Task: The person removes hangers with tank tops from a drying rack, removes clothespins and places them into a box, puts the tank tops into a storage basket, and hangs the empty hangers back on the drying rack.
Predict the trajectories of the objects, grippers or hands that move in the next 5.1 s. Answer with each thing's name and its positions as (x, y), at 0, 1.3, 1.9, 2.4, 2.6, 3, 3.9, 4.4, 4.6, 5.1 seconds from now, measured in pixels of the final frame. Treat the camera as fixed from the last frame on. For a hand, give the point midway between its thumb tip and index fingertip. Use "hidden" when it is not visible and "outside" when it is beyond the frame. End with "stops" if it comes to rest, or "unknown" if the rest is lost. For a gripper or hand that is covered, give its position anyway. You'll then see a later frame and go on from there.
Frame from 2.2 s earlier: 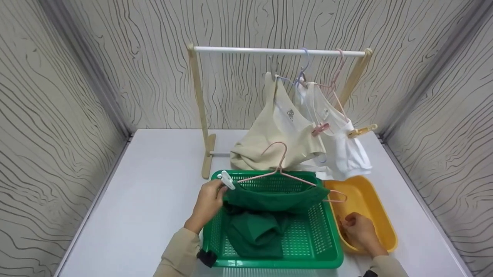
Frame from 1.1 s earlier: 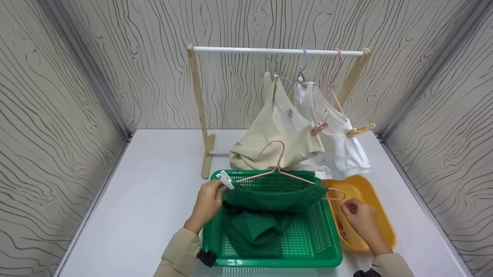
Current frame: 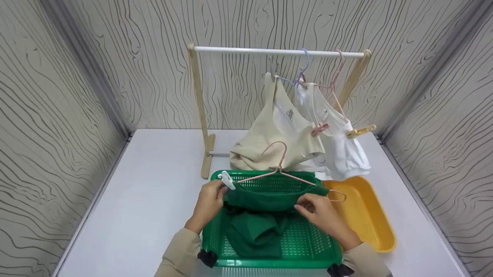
right hand: (301, 213) (253, 200) (243, 190) (236, 187) (235, 186) (233, 188) stops

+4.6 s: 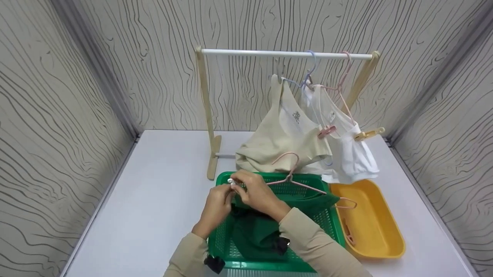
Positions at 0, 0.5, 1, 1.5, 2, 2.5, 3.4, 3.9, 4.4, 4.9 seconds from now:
white clothespin: (232, 183) (233, 184) (234, 186) (238, 189) (250, 190) (259, 194) (276, 203) (291, 200) (307, 198) (324, 197)
pink wire hanger: (290, 182) (290, 182) (288, 181) (286, 179) (282, 174) (279, 172) stops
right hand: (236, 189) (236, 189) (237, 192) (241, 195) (252, 197) (262, 201) (280, 211) (295, 206) (311, 206) (327, 205)

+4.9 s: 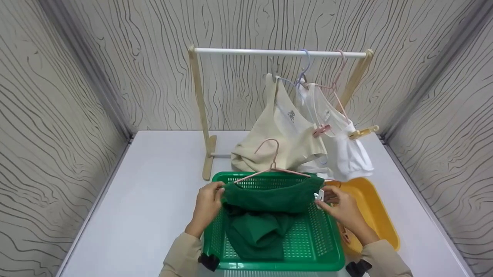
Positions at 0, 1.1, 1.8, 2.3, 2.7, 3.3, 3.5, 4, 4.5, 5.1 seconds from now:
white clothespin: (320, 195) (356, 221) (351, 229) (355, 233) stops
pink wire hanger: (273, 171) (274, 171) (275, 172) (275, 172) (275, 173) (277, 175) (277, 176) (277, 177) (271, 183) (267, 180)
right hand: (323, 203) (360, 228) (361, 235) (360, 224) (353, 205) (332, 196) (327, 196) (326, 196) (322, 198) (330, 198)

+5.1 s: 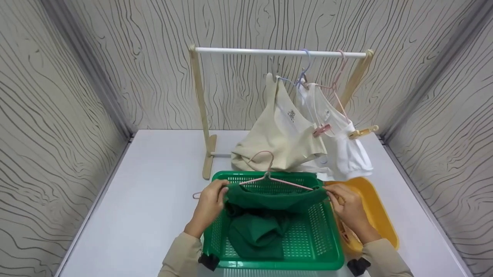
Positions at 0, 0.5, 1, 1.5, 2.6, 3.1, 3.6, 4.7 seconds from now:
pink wire hanger: (267, 179) (264, 175) (261, 172) (262, 171) (268, 179) (273, 183) (273, 183) (311, 174)
right hand: (330, 198) (342, 197) (345, 200) (340, 204) (340, 199) (336, 200) (338, 206) (385, 204)

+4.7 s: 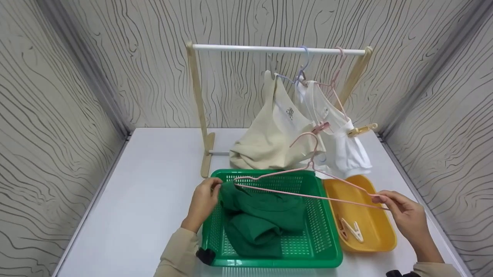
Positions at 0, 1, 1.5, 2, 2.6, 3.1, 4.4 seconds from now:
pink wire hanger: (310, 172) (278, 146) (260, 126) (254, 102) (247, 83) (236, 83) (226, 93)
left hand: (228, 190) (233, 195) (237, 198) (239, 201) stops
right hand: (384, 202) (354, 186) (333, 167) (320, 145) (304, 129) (289, 124) (265, 154)

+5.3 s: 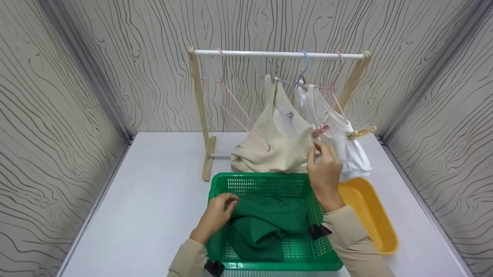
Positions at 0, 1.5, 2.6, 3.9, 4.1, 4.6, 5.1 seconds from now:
cream tank top: (277, 138) (277, 138) (276, 139) (275, 142) (274, 142) (270, 143) (267, 145)
blue wire hanger: (296, 85) (296, 86) (296, 87) (298, 93) (298, 94) (295, 96) (290, 98)
left hand: (244, 207) (246, 205) (253, 205) (263, 187) (265, 185) (267, 177) (271, 179)
right hand: (319, 152) (330, 147) (336, 149) (337, 162) (336, 165) (333, 170) (331, 173)

